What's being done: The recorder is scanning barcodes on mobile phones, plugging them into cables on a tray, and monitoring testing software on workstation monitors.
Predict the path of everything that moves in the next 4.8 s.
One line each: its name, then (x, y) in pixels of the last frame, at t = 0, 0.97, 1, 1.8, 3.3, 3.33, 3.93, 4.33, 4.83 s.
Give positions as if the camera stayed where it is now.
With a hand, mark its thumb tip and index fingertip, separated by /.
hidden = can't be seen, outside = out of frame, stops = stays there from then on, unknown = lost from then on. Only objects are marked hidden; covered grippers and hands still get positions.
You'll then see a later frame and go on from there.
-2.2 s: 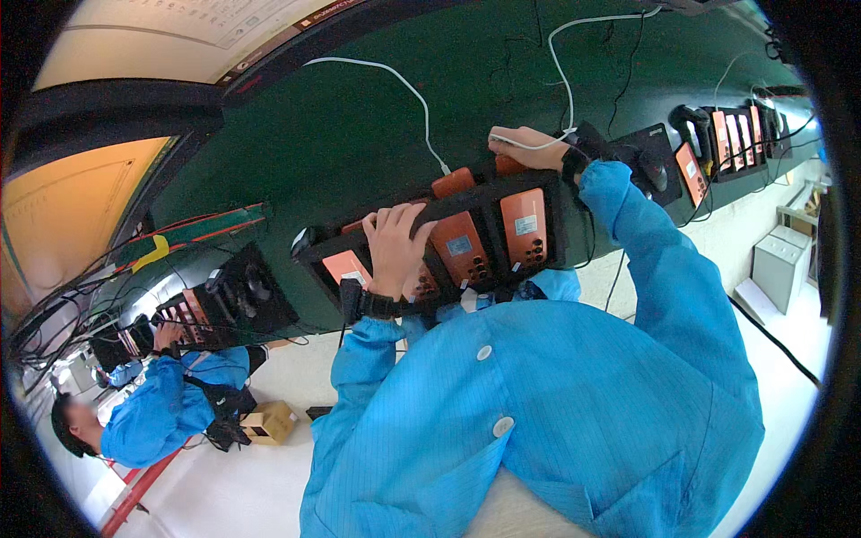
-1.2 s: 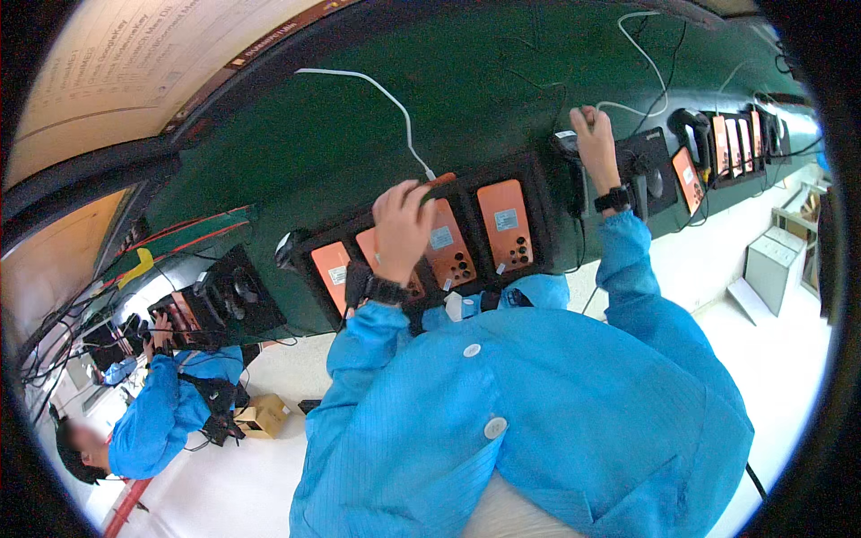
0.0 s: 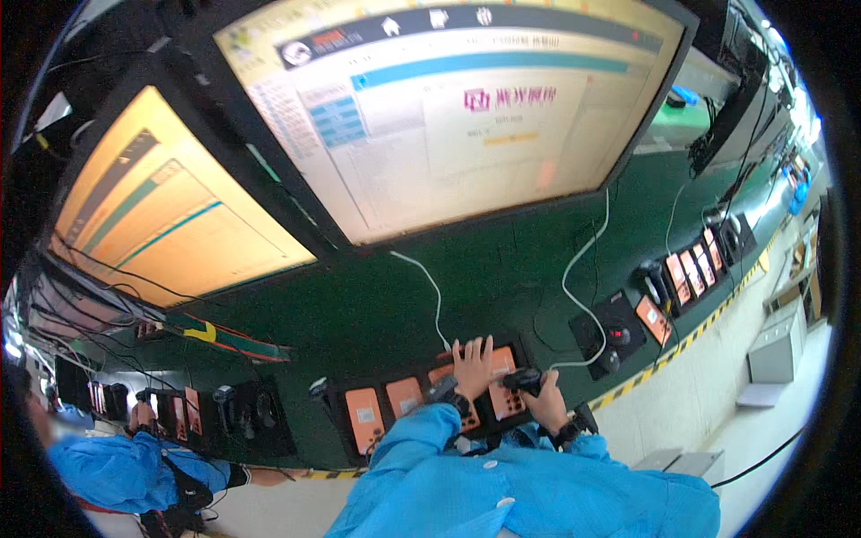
white USB cable: (568, 285) (559, 281) (562, 281) (544, 279) (539, 258) stops
black barcode scanner: (525, 382) (560, 322) stops
left hand: (501, 368)/(489, 337) (503, 360)/(487, 351) (503, 360)/(490, 351) (514, 372)/(512, 363) unknown
right hand: (523, 391)/(548, 373) (539, 348)/(538, 345) (536, 348)/(534, 345) (518, 354)/(514, 352) (596, 433)/(591, 429) (604, 433)/(599, 429) (710, 304)/(706, 306) (692, 235)/(695, 236) (695, 244)/(697, 243)

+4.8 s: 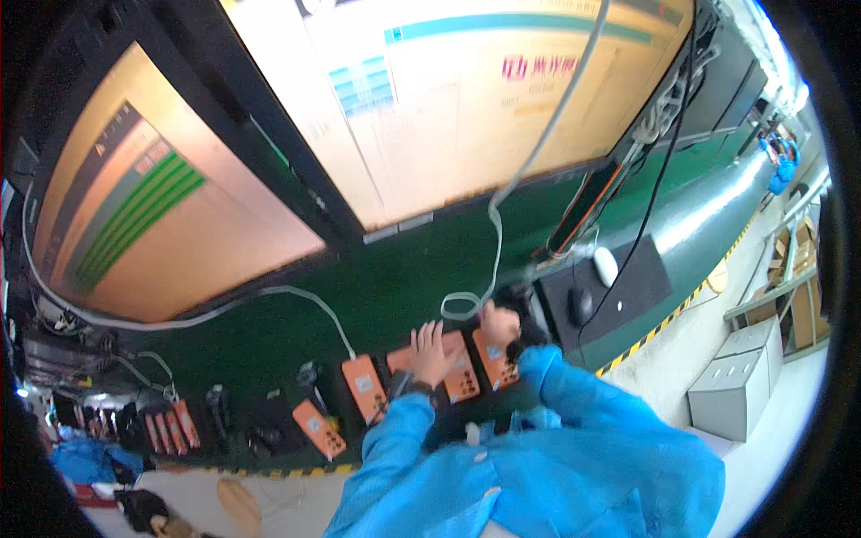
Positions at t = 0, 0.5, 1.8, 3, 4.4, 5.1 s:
orange smartphone: (457, 367) (457, 367) (457, 367) (458, 373) (452, 348) (452, 348)
white USB cable: (256, 293) (256, 293) (256, 293) (256, 293) (267, 305) (283, 326)
white USB cable: (498, 229) (565, 252) (573, 254) (508, 277) (458, 278) (458, 278)
black barcode scanner with yellow tape: (312, 383) (312, 383) (312, 383) (312, 383) (316, 376) (360, 396)
left hand: (460, 349)/(440, 323) (459, 354)/(439, 321) (449, 354)/(434, 340) (467, 369)/(459, 360) (332, 387)/(318, 387) (375, 409)/(376, 410)
right hand: (480, 314)/(490, 311) (520, 315)/(535, 304) (522, 324)/(535, 313) (461, 354)/(456, 352) (359, 354)/(364, 351) (407, 360)/(406, 336)

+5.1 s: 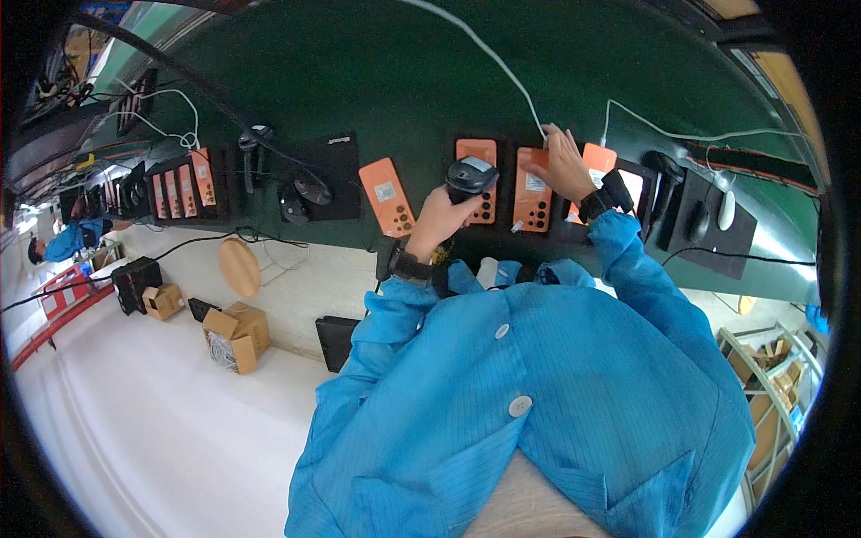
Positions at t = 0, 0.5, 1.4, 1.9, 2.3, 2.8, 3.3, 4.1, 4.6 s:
orange smartphone: (533, 190) (533, 190) (533, 190) (533, 190) (535, 195) (541, 220) (539, 229) (533, 215) (455, 261)
white USB cable: (484, 48) (500, 56) (462, 48) (480, 19) (426, 27) (581, 95) (603, 103) (552, 30) (440, 83)
black barcode scanner with yellow tape: (470, 179) (513, 198) (506, 183) (420, 128) (427, 141) stops
left hand: (478, 202)/(472, 202) (519, 215)/(509, 225) (518, 197)/(512, 200) (435, 138)/(416, 138) (549, 180)/(537, 158) (544, 212)/(535, 199) (542, 211)/(534, 198) (486, 232)/(473, 212) (313, 318)/(318, 313)
right hand: (533, 160)/(546, 133) (541, 176)/(550, 149) (542, 175)/(548, 147) (520, 188)/(539, 175) (541, 192)/(551, 184) (547, 201)/(543, 191) (540, 196)/(536, 189) (543, 167)/(543, 144) (322, 299)/(331, 287)

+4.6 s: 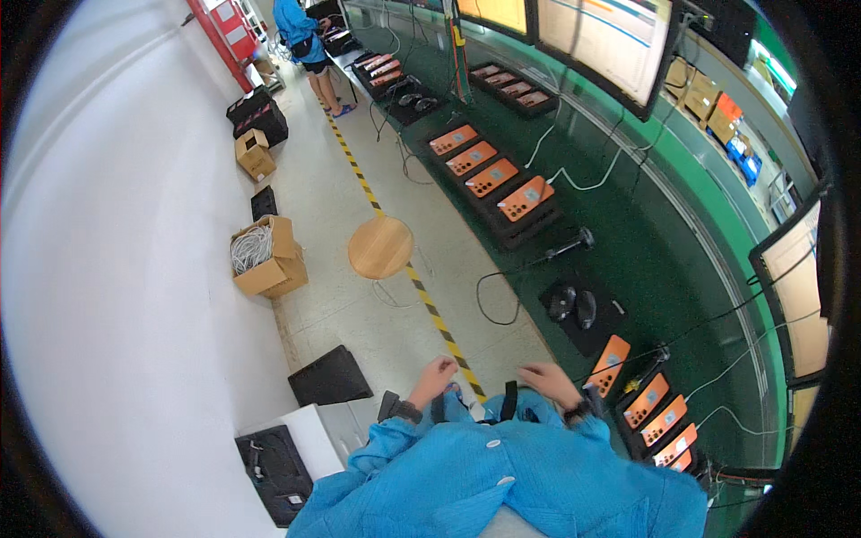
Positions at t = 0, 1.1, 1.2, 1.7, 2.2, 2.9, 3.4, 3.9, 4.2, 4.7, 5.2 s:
white USB cable: (549, 130) (583, 141) (582, 140) (570, 139) (571, 144) (527, 113) (521, 124) (527, 133) (529, 131) (532, 127) (542, 137)
black barcode scanner: hidden (457, 120) (457, 120) (457, 120) (457, 120) (455, 123) (444, 125) (446, 128) (445, 133) (447, 136) (453, 119)
left hand: (458, 370)/(458, 369) (399, 180)/(399, 186) (411, 159)/(411, 163) (442, 149)/(441, 145) (445, 146)/(443, 144) (450, 137)/(446, 136) (440, 141)/(436, 145) (443, 147)/(434, 153) (442, 152)/(435, 157) (442, 151)/(438, 158) (455, 135)/(451, 124)
right hand: (523, 373)/(522, 372) (537, 182)/(538, 194) (538, 180)/(536, 191) (529, 178)/(533, 184) (533, 182)/(538, 192) (471, 147)/(489, 146) (464, 155)/(480, 151) (479, 159)/(487, 154) (475, 158)/(483, 156) (467, 156)/(485, 154) (477, 169)/(480, 171)

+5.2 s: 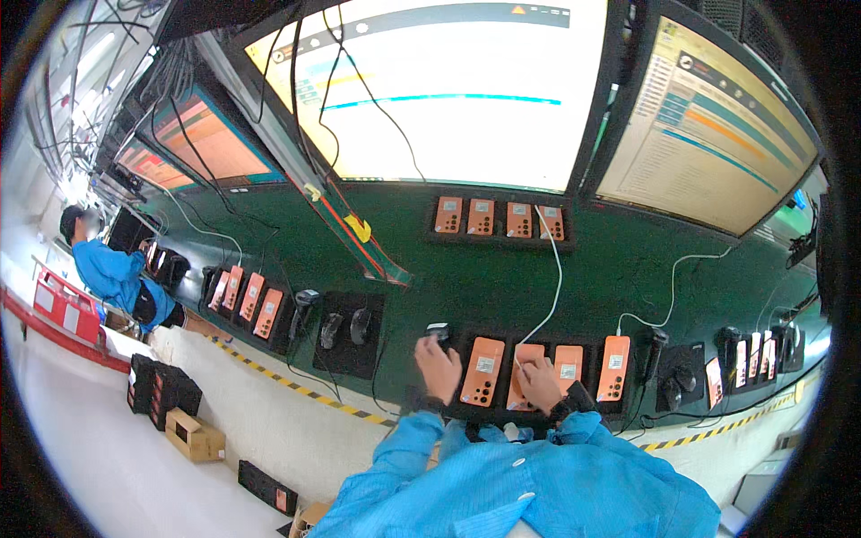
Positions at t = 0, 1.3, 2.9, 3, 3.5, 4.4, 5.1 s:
orange smartphone: (613, 367) (613, 367) (605, 384) stops
white USB cable: (674, 285) (674, 285) (670, 290) (669, 290) (689, 302) (679, 322) (658, 301)
white USB cable: (560, 276) (568, 300) (547, 269) stops
black barcode scanner: (654, 348) (654, 348) (654, 348) (654, 348) (654, 341) (623, 375) (584, 381)
left hand: (452, 350)/(433, 339) (485, 365)/(482, 361) (533, 380)/(532, 358) (543, 373)/(542, 350) (571, 368)/(567, 333) stops
right hand: (522, 372)/(524, 369) (495, 367)/(492, 367) (611, 343)/(613, 350) (612, 342)/(614, 349) (650, 346)/(659, 346) (619, 398)/(626, 385) (578, 402)/(594, 389)

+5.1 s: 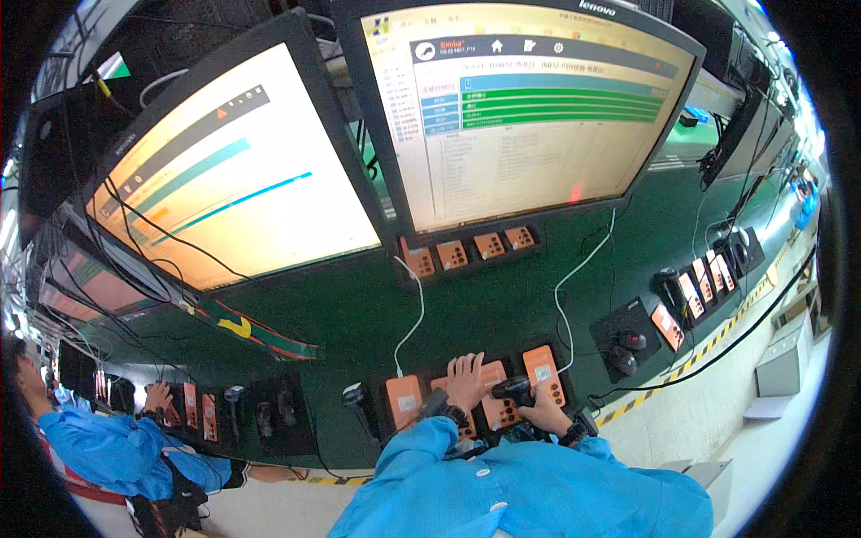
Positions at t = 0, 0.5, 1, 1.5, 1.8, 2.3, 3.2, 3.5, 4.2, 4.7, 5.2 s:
orange smartphone: (498, 395) (498, 395) (498, 395) (498, 395) (498, 395) (496, 399) (493, 397) (497, 399) (503, 392) (497, 376) (495, 376)
white USB cable: (557, 291) (555, 292) (556, 291) (556, 292) (559, 291) (585, 262) (543, 287) (550, 300) (550, 286) (540, 302) (540, 302)
black barcode scanner: (515, 390) (513, 391) (514, 390) (514, 389) (519, 384) (564, 330) (569, 334) stops
left hand: (494, 381)/(481, 354) (490, 380)/(479, 353) (491, 381)/(480, 353) (493, 381)/(480, 352) (493, 382)/(479, 356) (496, 383)/(486, 367) (513, 398)/(504, 390) (515, 400)/(506, 393) (497, 416)/(486, 400) (481, 437)/(486, 429) (472, 438)/(475, 427)
right hand: (517, 412)/(530, 392) (518, 412)/(529, 396) (518, 412)/(529, 395) (518, 413)/(529, 397) (522, 405)/(533, 391) (563, 341)/(576, 334) (505, 385)/(506, 383) (511, 387)/(512, 385) (513, 377)/(508, 366) (509, 398)/(507, 389) (563, 441)/(560, 438)

